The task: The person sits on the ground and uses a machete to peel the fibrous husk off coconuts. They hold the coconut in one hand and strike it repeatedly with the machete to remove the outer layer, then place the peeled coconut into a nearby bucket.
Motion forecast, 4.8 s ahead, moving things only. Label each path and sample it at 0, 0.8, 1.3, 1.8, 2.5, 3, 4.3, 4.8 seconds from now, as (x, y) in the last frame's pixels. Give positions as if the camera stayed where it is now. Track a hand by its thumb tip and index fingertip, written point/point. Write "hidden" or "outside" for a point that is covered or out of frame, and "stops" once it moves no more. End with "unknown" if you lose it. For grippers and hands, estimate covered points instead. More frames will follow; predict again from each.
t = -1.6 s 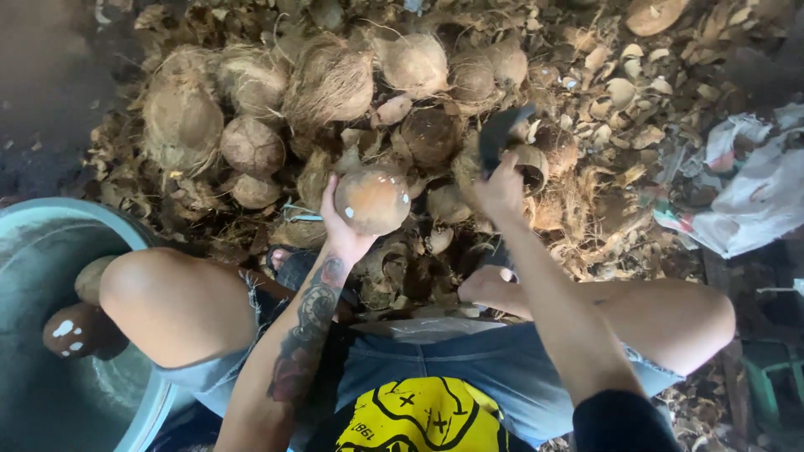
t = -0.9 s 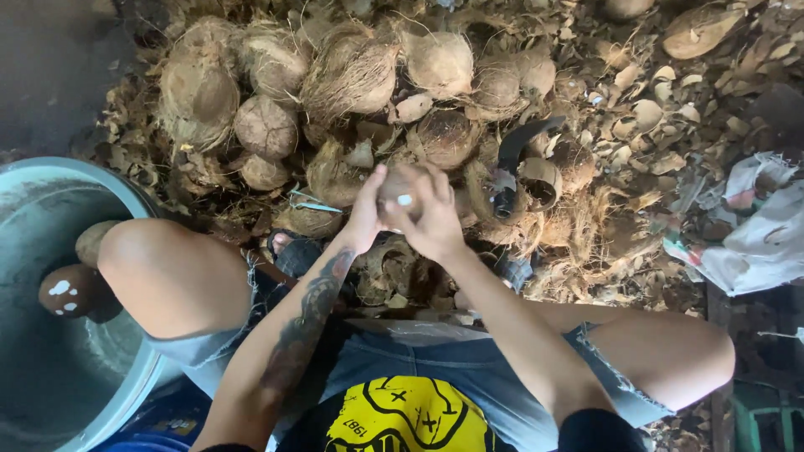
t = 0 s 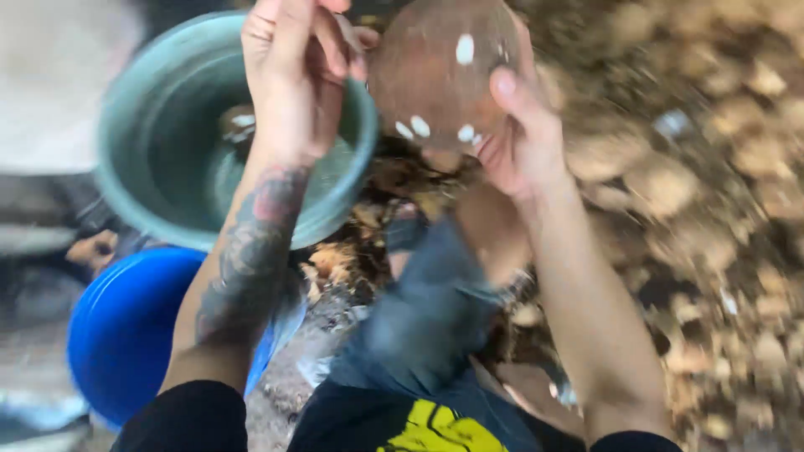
peeled brown coconut with white spots: (443, 75) (308, 191) (302, 163) (311, 135) (311, 135) (311, 135) hidden hidden
fibrous tan coconut: hidden hidden hidden hidden (467, 197) (519, 231) (537, 257) (563, 258)
light green plastic string: (445, 207) (445, 207) (445, 207) (445, 207) (445, 207) (483, 192) hidden hidden
left hand: outside/(345, 18) (241, 211)/(232, 210) (244, 203)/(235, 199) (347, 51)/(342, 41) (432, 102)/(431, 103) (511, 220)/(521, 171) (563, 304)/(593, 263) (540, 305)/(585, 269)
right hand: (490, 92)/(489, 25) (309, 211)/(287, 187) (308, 165)/(305, 160) (468, 20)/(460, 15) (471, 238)/(449, 184) (510, 232)/(543, 194) (557, 220)/(582, 244) (743, 239)/(686, 245)

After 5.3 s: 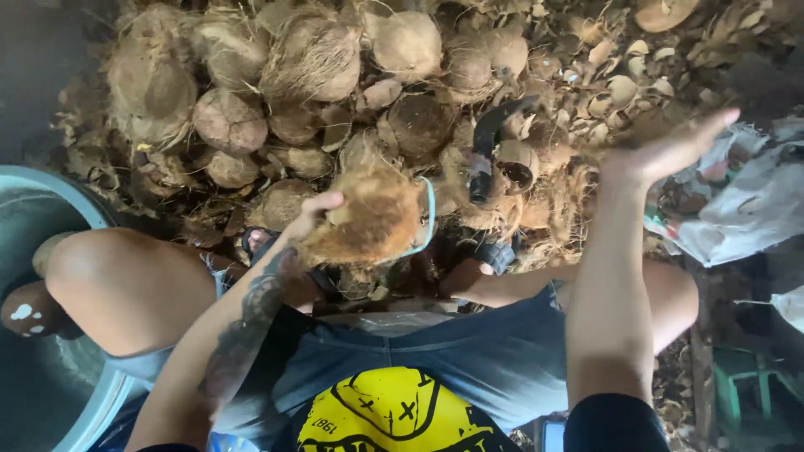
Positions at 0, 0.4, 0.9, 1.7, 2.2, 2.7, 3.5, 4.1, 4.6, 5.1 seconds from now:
fibrous tan coconut: (367, 216) (364, 187) (369, 206) (387, 231) (364, 215) (356, 206) (388, 242) (395, 236) (390, 231) (390, 204)
light green plastic string: (430, 216) (391, 149) hidden hidden hidden hidden hidden hidden hidden hidden
tuft of husk fiber: hidden hidden hidden hidden hidden hidden hidden (427, 211) (439, 165) (443, 180)
left hand: (346, 187)/(386, 170) (340, 146)/(375, 154) (369, 182)/(382, 177) (396, 246)/(412, 178) (335, 186)/(385, 163) (338, 160)/(371, 175) (366, 243)/(397, 200) (401, 243)/(407, 204) (383, 236)/(385, 177) (389, 207)/(396, 160)
right hand: (709, 114)/(690, 119) (578, 150)/(617, 156) (340, 213)/(345, 204) (477, 118)/(445, 158) (748, 79)/(692, 109) (333, 180)/(347, 200) (620, 85)/(570, 149) (397, 217)/(408, 216) (405, 179)/(404, 178) (426, 159)/(417, 170)

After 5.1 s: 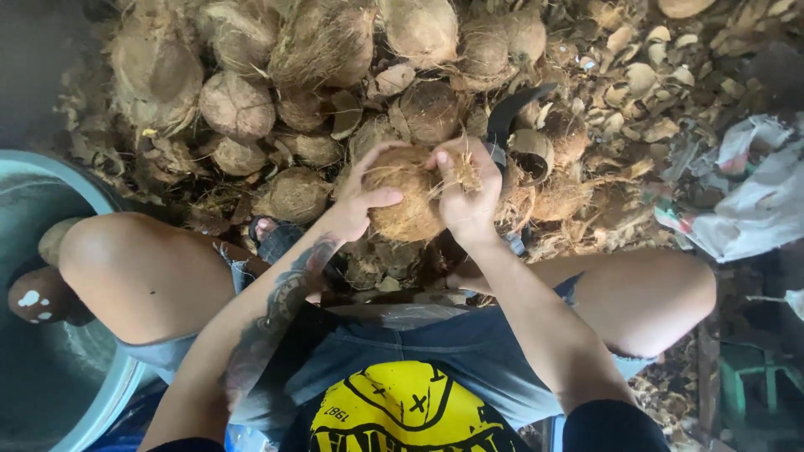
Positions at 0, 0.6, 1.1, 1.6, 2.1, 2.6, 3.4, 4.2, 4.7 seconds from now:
fibrous tan coconut: (404, 195) (394, 194) (330, 149) (350, 183) (342, 170) (349, 166) (344, 161) (352, 173) (349, 180)
curved black machete: (500, 122) (500, 122) (500, 122) (502, 119) (778, 139) (407, 206) (371, 216) (386, 223) (395, 214)
tuft of husk fiber: (461, 171) (777, 62) hidden hidden hidden hidden hidden hidden hidden
left hand: (405, 198)/(412, 149) (366, 179)/(383, 159) (276, 116)/(319, 104) (317, 149)/(350, 152) (306, 144)/(338, 143) (315, 143)/(338, 147) (314, 134)/(341, 139) (318, 146)/(344, 150) (329, 144)/(352, 148)
right hand: (444, 148)/(434, 159) (738, 66)/(718, 69) (575, 200)/(583, 198) (476, 164)/(486, 162) (512, 223)/(526, 234) (417, 287)/(423, 296) (390, 292)/(393, 293) (415, 280)/(418, 289) (412, 266)/(414, 278)

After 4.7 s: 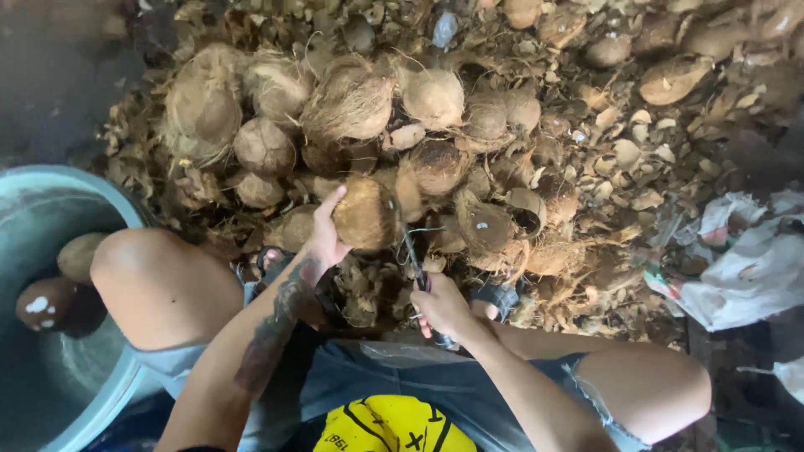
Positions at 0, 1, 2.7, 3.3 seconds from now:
curved black machete: (407, 239) (587, 315) (437, 277) (444, 312)
left hand: (349, 179)/(368, 186) (345, 185)/(366, 188) (332, 179)/(359, 183) (338, 182)/(356, 184)
right hand: (415, 297)/(416, 308) (437, 331)/(439, 339) (424, 318)/(427, 330) (424, 310)/(426, 319)

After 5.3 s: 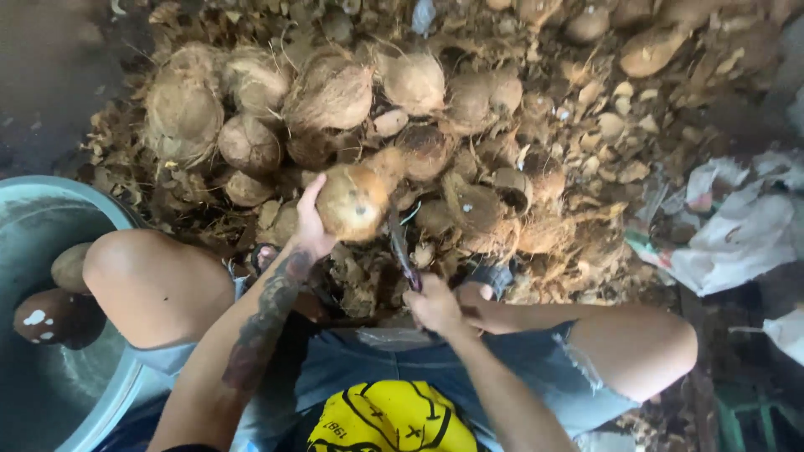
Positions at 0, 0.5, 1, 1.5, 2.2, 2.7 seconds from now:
fibrous tan coconut: (352, 202) (353, 209) (367, 207) (353, 197) stops
curved black machete: (397, 236) (578, 400) (537, 217) (415, 246) (465, 239) (425, 235)
left hand: (322, 171)/(352, 173) (332, 182)/(357, 186) (345, 177)/(365, 178) (322, 162)/(347, 164) (321, 169)/(345, 167) (322, 169)/(347, 170)
right hand: (410, 296)/(413, 303) (428, 305)/(426, 313) (442, 284)/(435, 298) (412, 305)/(411, 316) (433, 288)/(432, 299) (419, 296)/(420, 311)

